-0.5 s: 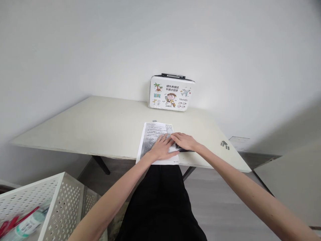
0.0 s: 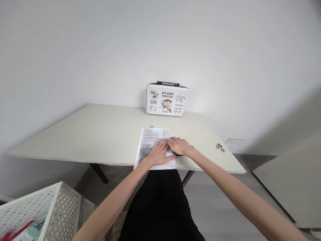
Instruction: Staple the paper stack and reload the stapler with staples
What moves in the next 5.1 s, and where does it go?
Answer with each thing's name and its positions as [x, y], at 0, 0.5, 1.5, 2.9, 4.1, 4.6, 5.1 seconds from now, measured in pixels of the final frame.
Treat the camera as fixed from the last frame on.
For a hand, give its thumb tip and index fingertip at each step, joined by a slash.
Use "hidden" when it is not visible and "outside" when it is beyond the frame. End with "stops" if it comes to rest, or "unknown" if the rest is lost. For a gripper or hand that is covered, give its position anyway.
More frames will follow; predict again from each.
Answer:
printed paper stack: [155, 148] [155, 148] [155, 148] [150, 146] [187, 140] [197, 139] [196, 142]
black stapler with orange button: [183, 151] [182, 150] [180, 149] [180, 149] [197, 150] [199, 151] [168, 148]
left hand: [176, 157]/[173, 142] [175, 156]/[171, 142] [168, 154]/[166, 141] [163, 148]/[165, 140] [181, 152]/[177, 140] [183, 146]/[180, 135] [151, 141]/[154, 138]
right hand: [169, 142]/[166, 139] [167, 142]/[164, 137] [189, 142]/[184, 146] [190, 142]/[186, 144] [198, 152]/[199, 150] [200, 153]/[202, 151] [168, 149]/[170, 146]

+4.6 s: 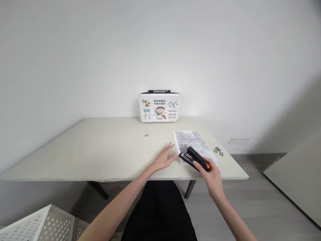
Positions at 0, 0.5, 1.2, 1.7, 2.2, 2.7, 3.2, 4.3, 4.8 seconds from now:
black stapler with orange button: [195, 159] [162, 159] [153, 159] [153, 160] [153, 159] [154, 159] [153, 159] [149, 159] [148, 160]
left hand: [178, 156]/[175, 144] [144, 153]/[148, 149] [142, 154]/[145, 151] [134, 152]/[138, 149] [133, 151]/[139, 150] [134, 150]/[140, 151] [133, 150]/[138, 150] [139, 152]/[143, 149] [138, 153]/[141, 151]
right hand: [196, 162]/[199, 159] [162, 160]/[165, 157] [164, 153]/[160, 154] [163, 154]/[160, 156] [156, 159]/[157, 158] [155, 163]/[157, 158] [157, 162]/[156, 159] [156, 163]/[148, 164] [154, 162]/[146, 164]

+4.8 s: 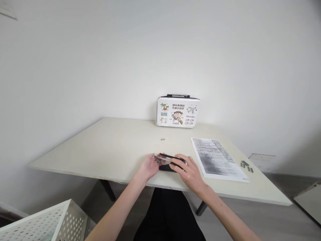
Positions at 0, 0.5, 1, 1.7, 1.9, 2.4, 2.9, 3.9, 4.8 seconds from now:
black stapler with orange button: [171, 163] [183, 159] [179, 159] [161, 144] [159, 141] [160, 138] stops
small strip of staples: hidden [154, 160] [153, 160] [153, 160] [152, 161] [154, 164] [158, 163] [183, 160] [254, 172]
left hand: [157, 154]/[160, 153] [158, 157]/[161, 151] [166, 164]/[169, 157] [159, 158]/[160, 156] [158, 158]/[159, 156] [154, 155]/[155, 152] [159, 156]/[161, 152] [169, 161]/[170, 153] [171, 160]/[173, 158]
right hand: [177, 166]/[169, 167] [184, 164]/[185, 158] [178, 163]/[181, 159] [162, 147]/[164, 143] [159, 144]/[162, 140] [166, 155]/[167, 149] [158, 164]/[156, 155] [184, 163]/[182, 157] [253, 172]/[258, 169]

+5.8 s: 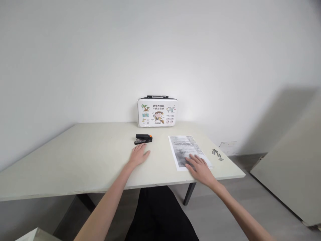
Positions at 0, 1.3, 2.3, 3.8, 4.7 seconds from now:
printed paper stack: [188, 152] [138, 169] [138, 170] [139, 167] [139, 167]
black stapler with orange button: [143, 139] [143, 139] [143, 139] [143, 139] [176, 150]
left hand: [149, 151]/[148, 145] [123, 152]/[122, 148] [120, 153]/[122, 148] [134, 139]/[133, 135] [174, 150]/[173, 146]
right hand: [187, 165]/[185, 159] [187, 154]/[184, 154] [188, 154]/[185, 155] [188, 154]/[186, 156] [190, 150]/[186, 154]

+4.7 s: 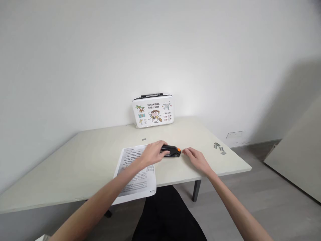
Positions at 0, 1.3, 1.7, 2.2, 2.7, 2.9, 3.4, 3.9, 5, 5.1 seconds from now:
black stapler with orange button: [170, 151] [177, 158] [178, 157] [178, 158] [177, 157] [178, 158] [178, 157] [179, 161] stops
small strip of staples: [144, 139] [144, 139] [144, 139] [155, 154] [159, 159] [160, 161] hidden hidden hidden hidden
left hand: [168, 151]/[167, 147] [158, 157]/[155, 155] [146, 140]/[145, 140] [155, 150]/[157, 153] [164, 159]/[165, 159] [165, 160]/[165, 160] [163, 163]/[163, 161] [171, 168]/[168, 163] [136, 171]/[138, 159] [138, 170]/[139, 159]
right hand: [186, 149]/[183, 154] [186, 149]/[183, 154] [186, 149]/[182, 153] [185, 149]/[183, 154] [185, 149]/[183, 154] [186, 150]/[183, 154] [185, 149]/[183, 155] [180, 162]/[181, 159] stops

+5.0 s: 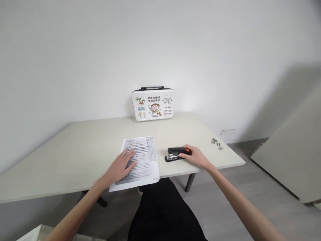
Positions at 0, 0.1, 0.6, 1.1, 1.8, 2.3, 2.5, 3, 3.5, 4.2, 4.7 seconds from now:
printed paper stack: [136, 161] [137, 161] [138, 160] [141, 156] [150, 156] stops
left hand: [136, 163]/[137, 152] [137, 162]/[138, 151] [146, 189]/[150, 166] [149, 175]/[157, 162] [160, 177]/[164, 161] [172, 160]/[170, 145] [171, 161]/[170, 143] [172, 161]/[169, 143] [172, 161]/[170, 143] [172, 161]/[171, 145] [171, 160]/[170, 148]
right hand: [180, 153]/[180, 152] [179, 153]/[180, 151] [179, 155]/[180, 152] [178, 154]/[179, 152] [179, 154]/[180, 152] [170, 138]/[169, 138] [163, 141]/[161, 141] [163, 144]/[161, 142] [162, 146]/[161, 143] [162, 147]/[160, 142] [164, 150]/[158, 143]

